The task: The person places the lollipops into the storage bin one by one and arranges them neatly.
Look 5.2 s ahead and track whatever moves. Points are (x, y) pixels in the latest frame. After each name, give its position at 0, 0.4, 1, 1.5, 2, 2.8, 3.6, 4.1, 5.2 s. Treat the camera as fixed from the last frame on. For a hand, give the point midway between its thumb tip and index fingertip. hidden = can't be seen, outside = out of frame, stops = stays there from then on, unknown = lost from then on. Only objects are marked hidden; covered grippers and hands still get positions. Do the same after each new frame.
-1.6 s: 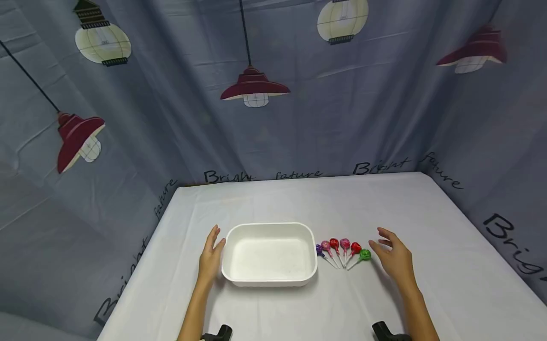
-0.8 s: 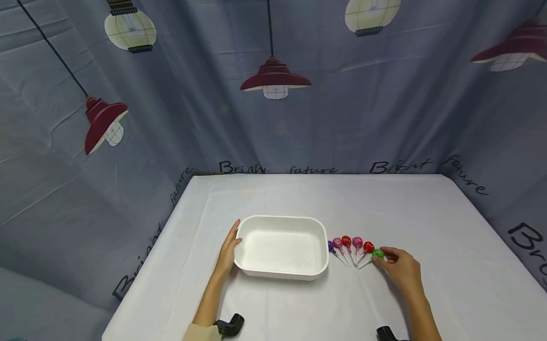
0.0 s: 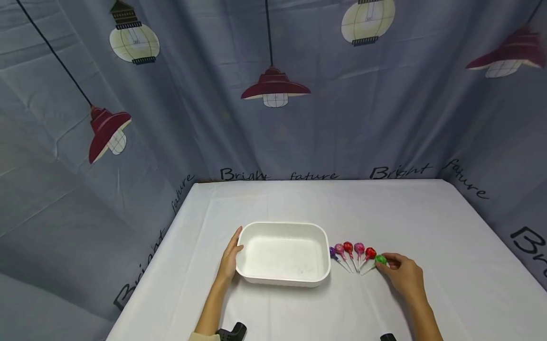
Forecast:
green lollipop: (379, 260) (381, 262) (381, 259) (357, 237) (318, 217) (264, 225) (254, 242) stops
right hand: (388, 260) (388, 261) (386, 257) (363, 234) (324, 215) (270, 223) (260, 242) (259, 247) (258, 248)

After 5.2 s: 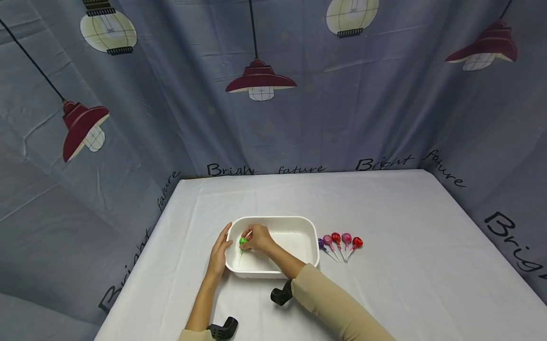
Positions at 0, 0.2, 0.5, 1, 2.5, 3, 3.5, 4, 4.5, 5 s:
right hand: (248, 243) (249, 243) (250, 239) (262, 220) (362, 223) (363, 237) (362, 242) (362, 243) (361, 242) (357, 234)

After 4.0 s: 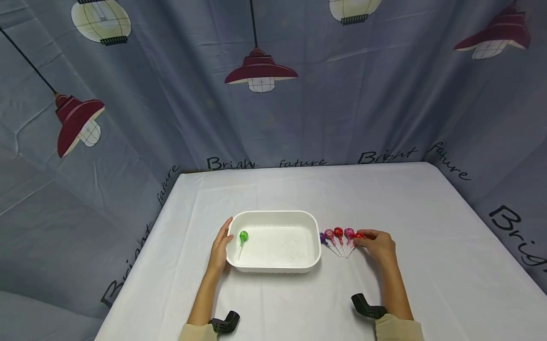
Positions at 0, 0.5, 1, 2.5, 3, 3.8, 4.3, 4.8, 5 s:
red lollipop: (357, 238) (357, 237) (356, 232) (288, 210) (264, 218) (253, 232) stops
right hand: (364, 238) (363, 237) (359, 230) (294, 209) (269, 217) (258, 232) stops

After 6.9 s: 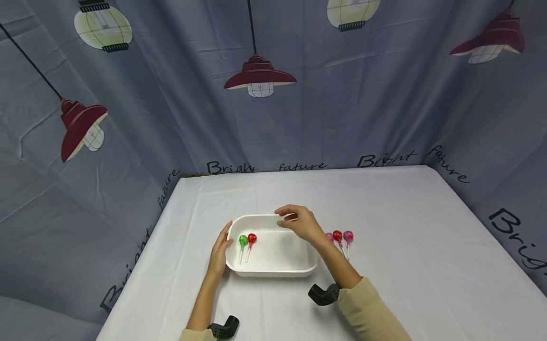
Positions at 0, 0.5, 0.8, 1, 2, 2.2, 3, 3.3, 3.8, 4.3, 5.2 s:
bright pink lollipop: (349, 238) (349, 238) (349, 238) (349, 238) (348, 237) (350, 237) (350, 238) (349, 236) (340, 232) (329, 221) (283, 218)
right hand: (284, 218) (325, 204) (348, 209) (351, 214) (353, 235) (353, 237) (354, 237) (353, 235) (345, 230) (332, 219) (287, 217)

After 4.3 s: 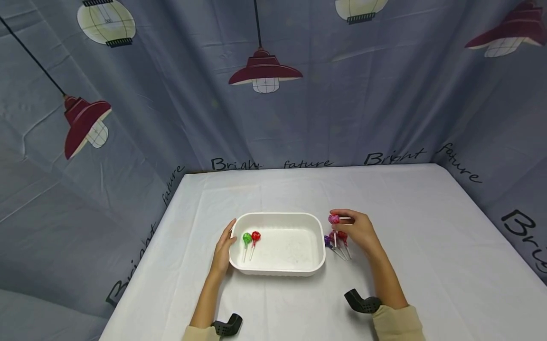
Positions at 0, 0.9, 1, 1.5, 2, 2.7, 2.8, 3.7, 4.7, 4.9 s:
bright pink lollipop: (334, 221) (287, 217) (282, 218) (265, 225) (265, 232) (265, 236) stops
right hand: (338, 219) (291, 216) (286, 217) (270, 225) (270, 232) (270, 236) (270, 237) (270, 235) (327, 211) (342, 212)

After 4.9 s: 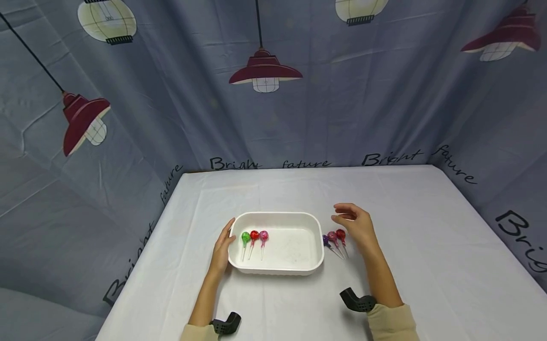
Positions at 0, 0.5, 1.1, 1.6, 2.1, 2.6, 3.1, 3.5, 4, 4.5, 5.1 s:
red lollipop: (341, 236) (341, 236) (341, 235) (342, 236) (344, 236) (342, 232) (329, 226) (313, 216) (288, 216) (275, 225) (273, 234)
right hand: (340, 211) (350, 230) (347, 234) (347, 235) (349, 236) (347, 231) (334, 225) (318, 215) (293, 216) (280, 224) (278, 234)

